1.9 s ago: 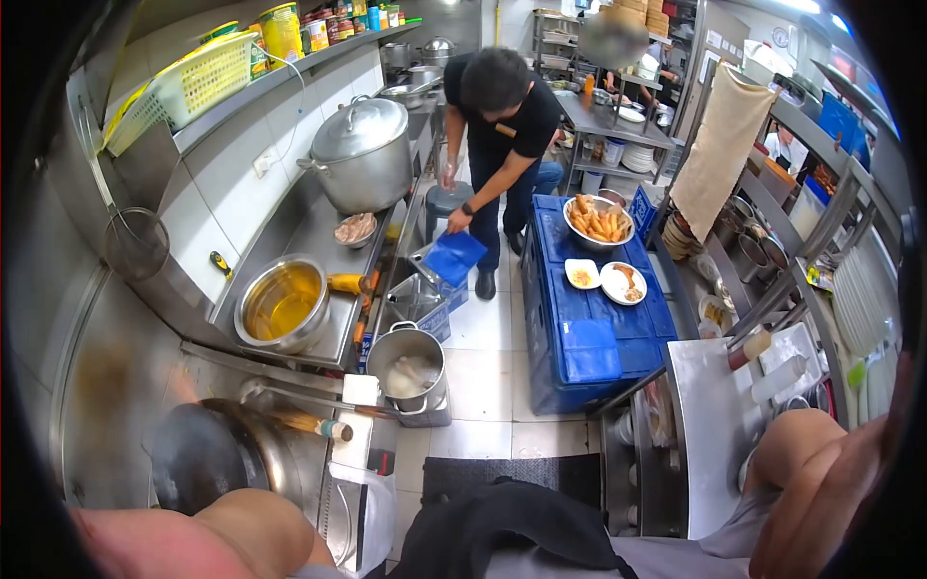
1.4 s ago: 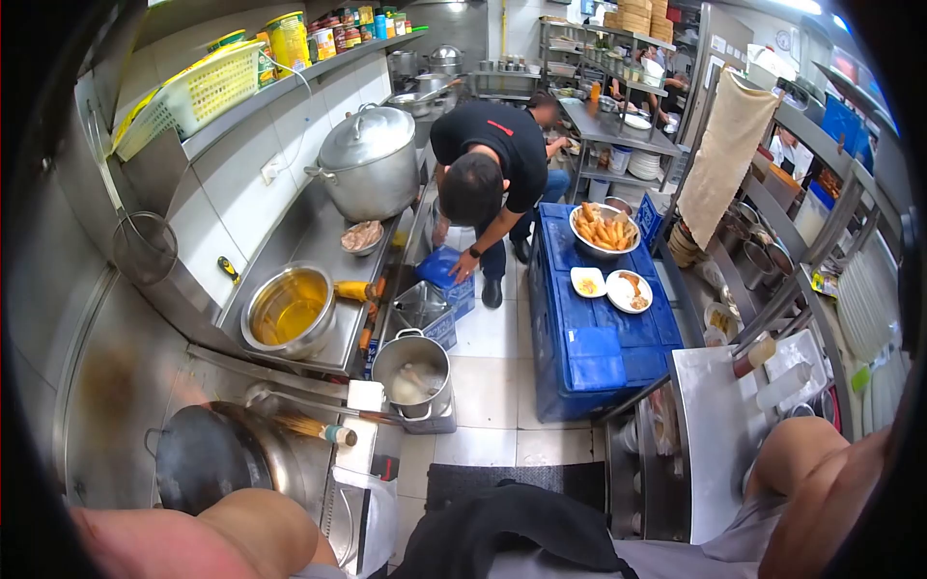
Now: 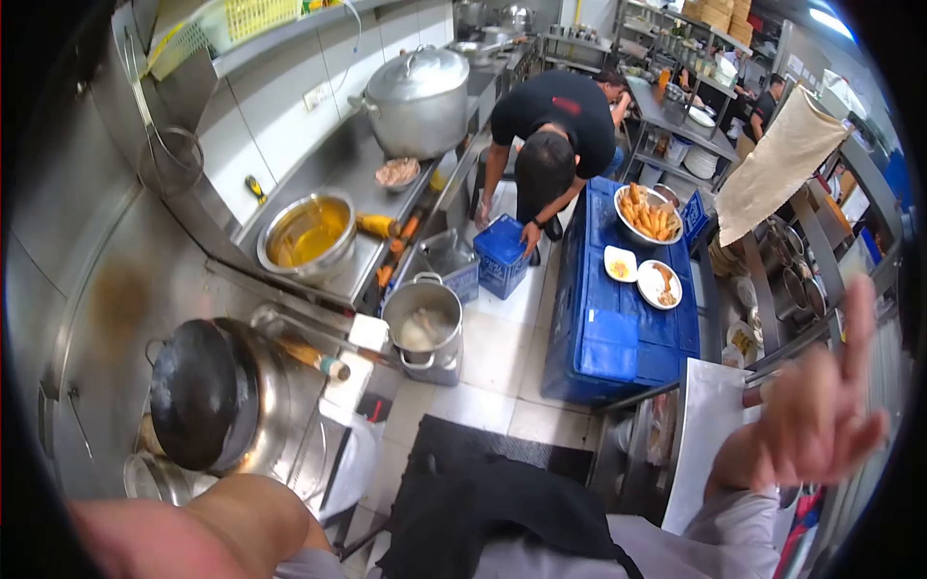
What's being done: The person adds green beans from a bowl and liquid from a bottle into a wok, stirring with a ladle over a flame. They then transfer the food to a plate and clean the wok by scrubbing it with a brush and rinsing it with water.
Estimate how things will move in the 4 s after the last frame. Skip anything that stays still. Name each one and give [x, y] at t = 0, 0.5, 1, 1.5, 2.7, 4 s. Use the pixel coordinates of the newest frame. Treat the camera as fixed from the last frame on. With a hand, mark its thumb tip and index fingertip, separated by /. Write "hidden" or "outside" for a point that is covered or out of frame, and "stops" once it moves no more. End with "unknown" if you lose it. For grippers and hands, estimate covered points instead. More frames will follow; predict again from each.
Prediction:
long steel ladle: [322, 330] [322, 330] [322, 330] [322, 330] [322, 330] [119, 425]
left hand: [209, 572]/[174, 508] [302, 450]/[297, 430] [402, 408]/[378, 395] [410, 413]/[379, 397] [389, 527]/[386, 523] [436, 568]/[449, 563]
right hand: [871, 421]/[838, 244] [555, 473]/[554, 468] [575, 486]/[575, 490] [554, 487]/[562, 485] [375, 361]/[371, 350] [152, 449]/[148, 444]

